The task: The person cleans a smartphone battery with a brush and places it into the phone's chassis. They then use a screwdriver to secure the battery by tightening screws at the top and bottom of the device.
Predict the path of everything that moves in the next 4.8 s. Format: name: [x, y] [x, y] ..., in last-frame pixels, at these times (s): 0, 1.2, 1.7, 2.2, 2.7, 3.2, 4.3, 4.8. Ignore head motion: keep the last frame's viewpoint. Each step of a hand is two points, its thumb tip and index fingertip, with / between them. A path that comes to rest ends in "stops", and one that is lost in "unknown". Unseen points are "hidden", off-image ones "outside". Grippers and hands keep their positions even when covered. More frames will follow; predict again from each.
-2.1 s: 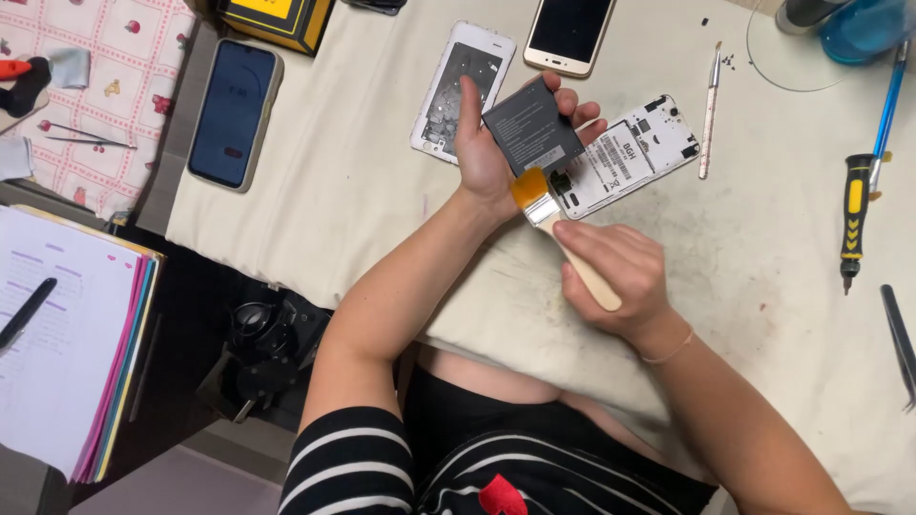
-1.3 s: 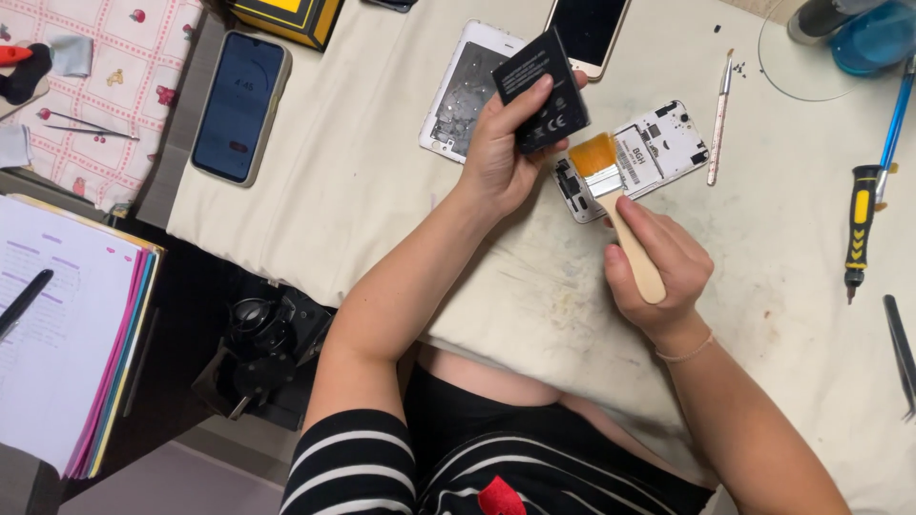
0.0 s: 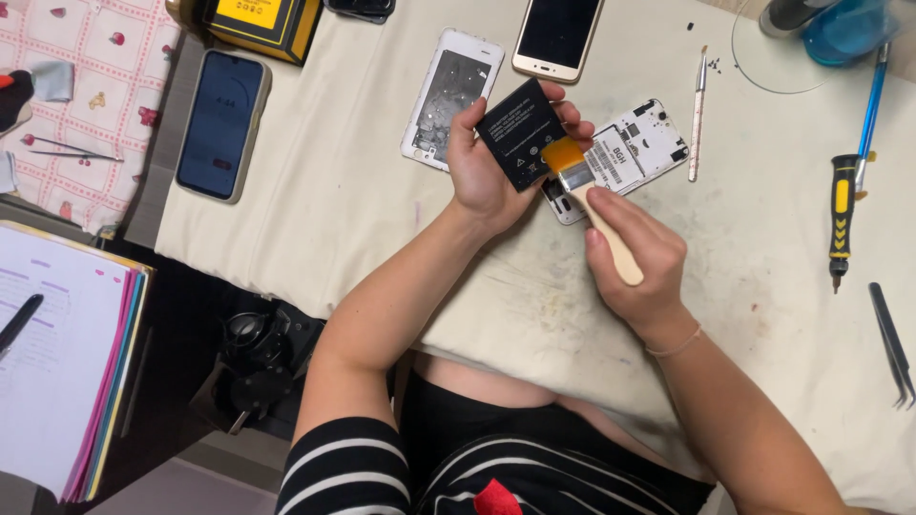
black phone battery: [521, 133] [536, 138] [545, 143] [541, 149] [546, 155] [553, 165] [551, 173] [553, 176]
wide wooden-handled brush: [591, 207] [563, 236] [570, 232] [585, 209] [595, 207] [599, 206] [591, 209] [597, 205]
left hand: [484, 99]/[555, 98] [506, 106]/[578, 104] [518, 117]/[587, 115] [511, 121]/[589, 112] [513, 120]/[598, 119] [510, 117]/[605, 133] [540, 134]/[612, 140] [533, 135]/[608, 142]
right hand: [595, 227]/[594, 196] [569, 253]/[558, 227] [574, 250]/[563, 222] [576, 239]/[581, 203] [593, 233]/[594, 199] [598, 232]/[601, 196] [587, 237]/[591, 202] [596, 231]/[602, 196]

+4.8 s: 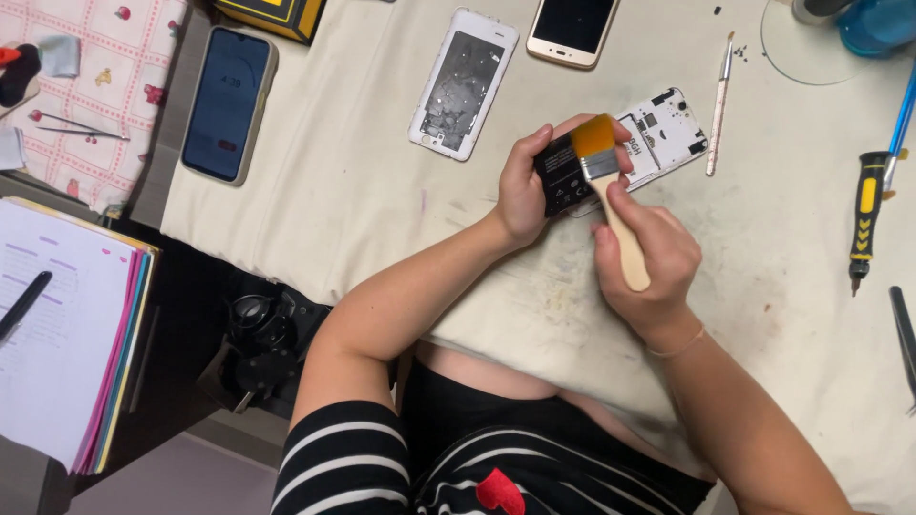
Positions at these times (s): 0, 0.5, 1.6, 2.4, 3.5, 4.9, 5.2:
black phone battery: [565, 169] [566, 159] [540, 124] [575, 145] [569, 162] [543, 153] [572, 159]
wide wooden-handled brush: [610, 200] [614, 196] [577, 228] [604, 225] [665, 235] [588, 265] [600, 260]
left hand: [546, 126]/[625, 134] [535, 115]/[630, 114] [456, 78]/[577, 73] [499, 147]/[628, 125] [596, 134]/[629, 128] [529, 78]/[563, 133] [588, 110]/[600, 156]
right hand: [607, 227]/[615, 191] [618, 222]/[619, 183] [581, 250]/[577, 223] [613, 258]/[613, 223] [679, 233]/[658, 225] [601, 284]/[587, 267] [606, 279]/[600, 261]

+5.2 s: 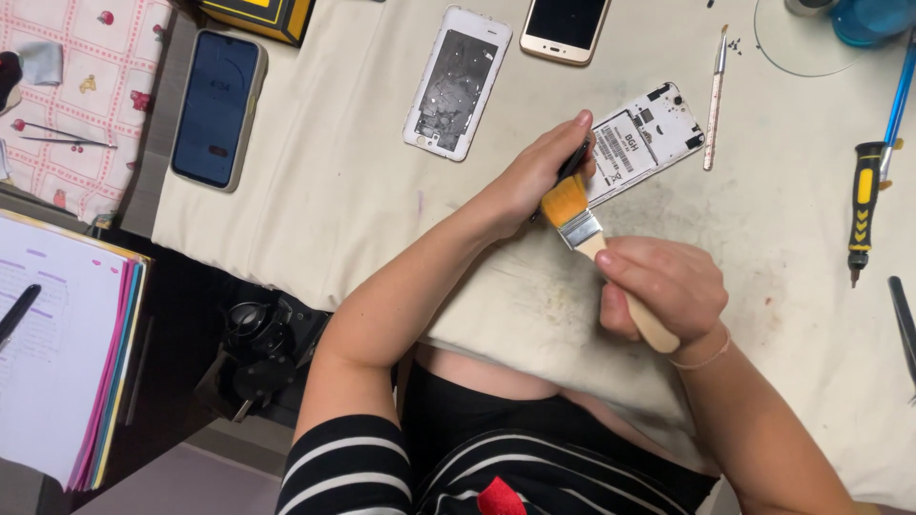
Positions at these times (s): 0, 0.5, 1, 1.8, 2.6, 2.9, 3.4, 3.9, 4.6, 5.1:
black phone battery: [572, 160] [560, 174] [616, 171] [781, 139] [701, 156] [649, 169] [629, 160] [629, 169] [626, 175] [625, 181]
wide wooden-handled brush: [604, 260] [738, 160] [878, 242] [855, 251] stops
white open phone chassis: [633, 145] [633, 145] [633, 145] [638, 148] [603, 116] [621, 125] [630, 126] [635, 136] [641, 139] [645, 143]
left hand: [588, 111]/[600, 157] [583, 139]/[615, 159] [606, 154]/[624, 147] [623, 200]/[597, 123] [599, 153]/[598, 103] [609, 184]/[622, 127] [603, 139]/[628, 133] [599, 130]/[620, 149] [590, 135]/[633, 141] [592, 125]/[620, 168]
right hand: [610, 280]/[604, 262] [736, 181]/[735, 155] [726, 273]/[812, 242] [790, 153]/[781, 140] [701, 171]/[730, 165] [666, 191]/[654, 193] [623, 202]/[613, 184] [621, 208]/[601, 197] [607, 221]/[592, 220] [604, 242]/[585, 232]

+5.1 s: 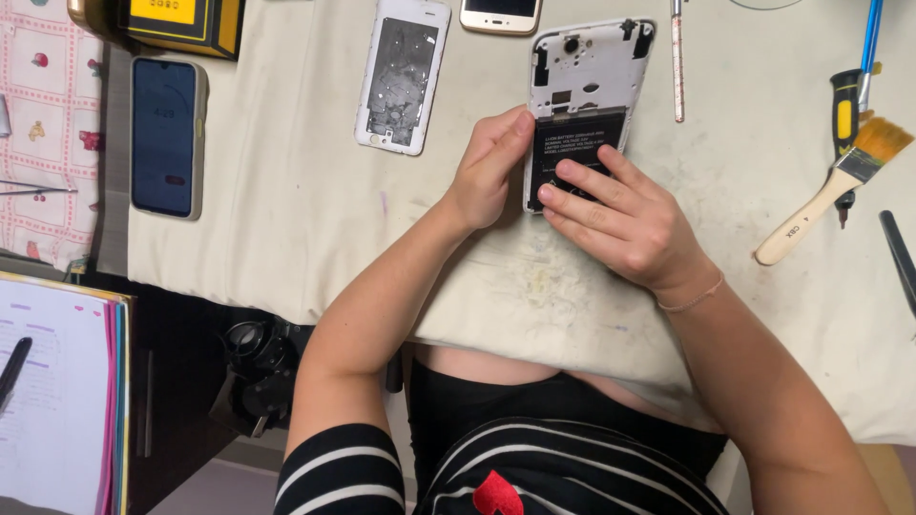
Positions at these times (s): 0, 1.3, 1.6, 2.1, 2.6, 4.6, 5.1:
black phone battery: [572, 154] [555, 171] [564, 172] [566, 162] [559, 150] [613, 191] [613, 191]
white open phone chassis: [584, 112] [568, 123] [575, 132] [576, 132] [558, 123] [611, 174] [611, 174]
black and yellow precision screwdriver: [844, 137] [844, 137] [844, 137] [844, 137] [844, 137] [844, 137] [863, 130]
left hand: [525, 101]/[564, 142] [519, 99]/[604, 124] [532, 108]/[605, 141] [533, 105]/[609, 123] [551, 107]/[568, 105] unknown
right hand: [560, 222]/[542, 213] [539, 220]/[560, 161] [546, 219]/[573, 154] [552, 207]/[570, 155] [639, 132]/[694, 73] [835, 124]/[869, 119] [848, 127]/[854, 134]

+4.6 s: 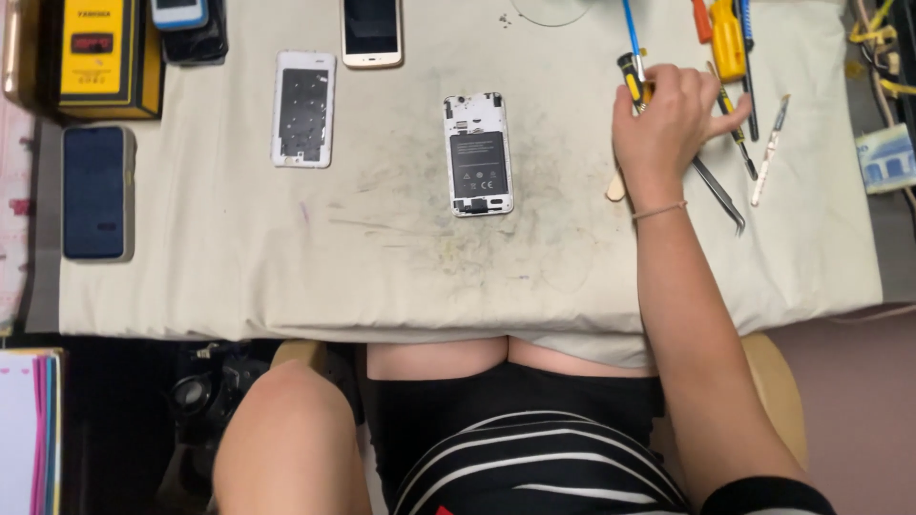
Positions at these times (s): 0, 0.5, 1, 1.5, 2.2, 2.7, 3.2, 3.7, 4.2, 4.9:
black phone battery: [478, 163] [478, 163] [478, 163] [478, 163] [478, 163] [478, 163] [488, 159] [473, 150] [467, 150] [456, 150]
white open phone chassis: [477, 153] [477, 153] [477, 153] [477, 153] [477, 153] [477, 153] [483, 148] [469, 139] [461, 136] [449, 133]
black and yellow precision screwdriver: [634, 89] [640, 88] [682, 69] [599, 21] outside outside outside outside [533, 20] [518, 25]
right hand: [626, 90]/[644, 82] [638, 92]/[643, 96] [680, 74]/[704, 64] [588, 13]/[594, 15] outside outside outside [546, 4]/[556, 8] [515, 33]/[526, 31] [504, 33]/[514, 38]

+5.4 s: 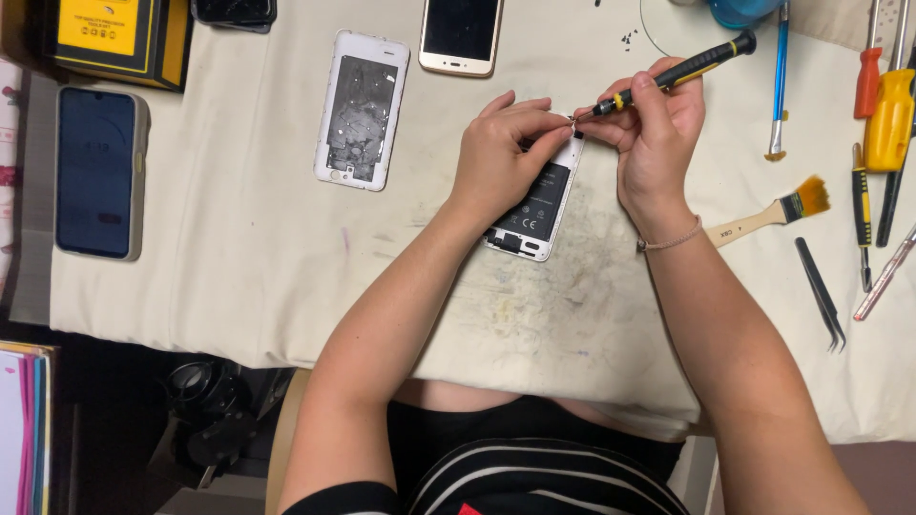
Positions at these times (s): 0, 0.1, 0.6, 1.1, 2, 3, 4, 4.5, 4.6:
black and yellow precision screwdriver: [670, 77] [668, 77] [667, 78] [670, 75] [688, 70] hidden hidden hidden hidden
left hand: [567, 133]/[571, 126] [567, 133]/[570, 127] [567, 131]/[570, 126] [566, 131]/[573, 125] [576, 158]/[568, 110] [641, 81]/[690, 57] [646, 64]/[689, 54] stops
right hand: [638, 76]/[645, 87] [637, 76]/[645, 86] [635, 77]/[644, 85] [634, 75]/[646, 84] [645, 64]/[663, 69] [612, 107]/[612, 110] [596, 111]/[612, 88] [597, 123]/[597, 128] [599, 117]/[606, 126]

